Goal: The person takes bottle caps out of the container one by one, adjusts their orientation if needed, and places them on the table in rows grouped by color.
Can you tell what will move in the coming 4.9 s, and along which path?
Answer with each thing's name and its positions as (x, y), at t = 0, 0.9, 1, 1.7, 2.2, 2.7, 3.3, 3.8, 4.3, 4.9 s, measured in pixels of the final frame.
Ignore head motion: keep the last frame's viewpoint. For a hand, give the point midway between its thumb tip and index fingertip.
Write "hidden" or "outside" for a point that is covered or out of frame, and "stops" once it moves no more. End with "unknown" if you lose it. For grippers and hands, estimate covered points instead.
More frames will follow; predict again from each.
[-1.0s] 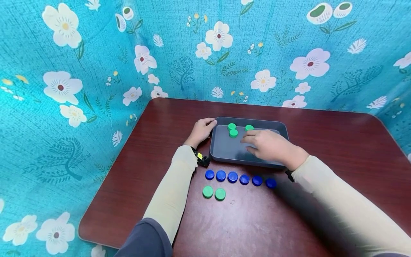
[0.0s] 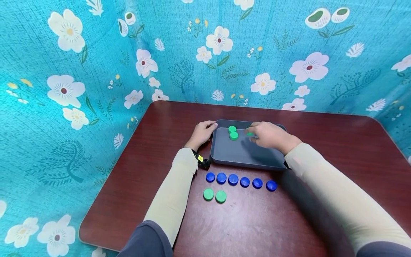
green bottle cap: (250, 133) (249, 132) (249, 133) (248, 133) (249, 133) (251, 134) (252, 132) (253, 135) (255, 142) (252, 149)
right hand: (251, 137) (252, 135) (251, 134) (250, 135) (251, 135) (252, 136) (253, 135) (254, 138) (255, 144) (253, 152)

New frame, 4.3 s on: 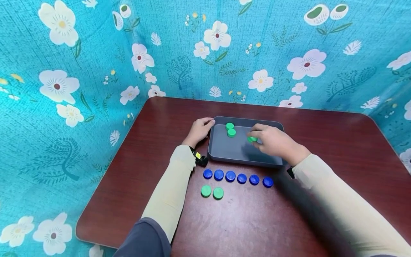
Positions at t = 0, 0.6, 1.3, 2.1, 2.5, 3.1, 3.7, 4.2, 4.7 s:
green bottle cap: (252, 139) (250, 147) (246, 155) (242, 164) (240, 167) (237, 173) (235, 178) (234, 182) (233, 186)
right hand: (253, 141) (250, 149) (247, 158) (243, 166) (241, 169) (238, 176) (236, 180) (235, 183) (234, 187)

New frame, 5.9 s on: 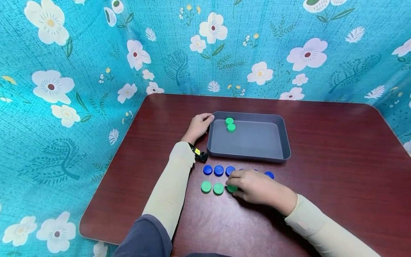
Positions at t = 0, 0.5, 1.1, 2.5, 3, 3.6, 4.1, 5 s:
right hand: (233, 190) (233, 191) (233, 193) (234, 188) (235, 176) (234, 162) (233, 145) (230, 135)

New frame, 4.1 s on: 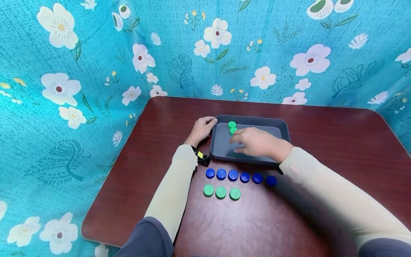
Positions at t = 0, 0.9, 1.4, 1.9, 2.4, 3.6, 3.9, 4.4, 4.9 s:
green bottle cap: (233, 131) (233, 131) (233, 132) (235, 132) (235, 131) (239, 130) (240, 131) (242, 135) (240, 142)
right hand: (236, 149) (233, 139) (233, 136) (236, 135) (236, 135) (239, 133) (240, 134) (242, 138) (240, 144)

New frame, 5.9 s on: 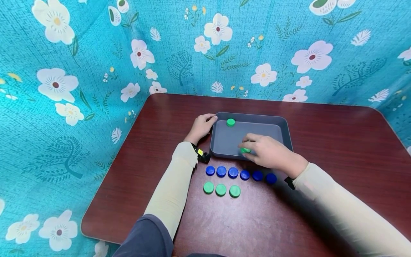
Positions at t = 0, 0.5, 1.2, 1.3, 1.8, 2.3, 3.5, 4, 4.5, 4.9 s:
green bottle cap: (245, 151) (248, 155) (251, 163) (251, 164) (251, 171) (250, 176) (248, 185) (248, 189) (247, 193) (248, 193)
right hand: (245, 153) (248, 158) (251, 166) (251, 168) (250, 173) (250, 178) (249, 188) (249, 191) (248, 194) (248, 194)

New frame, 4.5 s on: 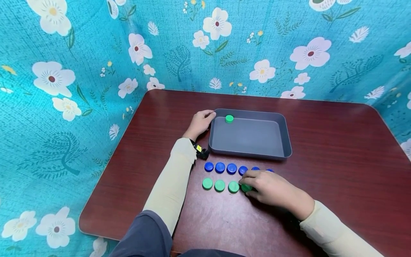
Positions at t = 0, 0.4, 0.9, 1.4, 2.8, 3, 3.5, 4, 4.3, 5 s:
right hand: (247, 189) (247, 190) (246, 191) (246, 191) (253, 185) (254, 179) (255, 166) (249, 152) (242, 142) (237, 131)

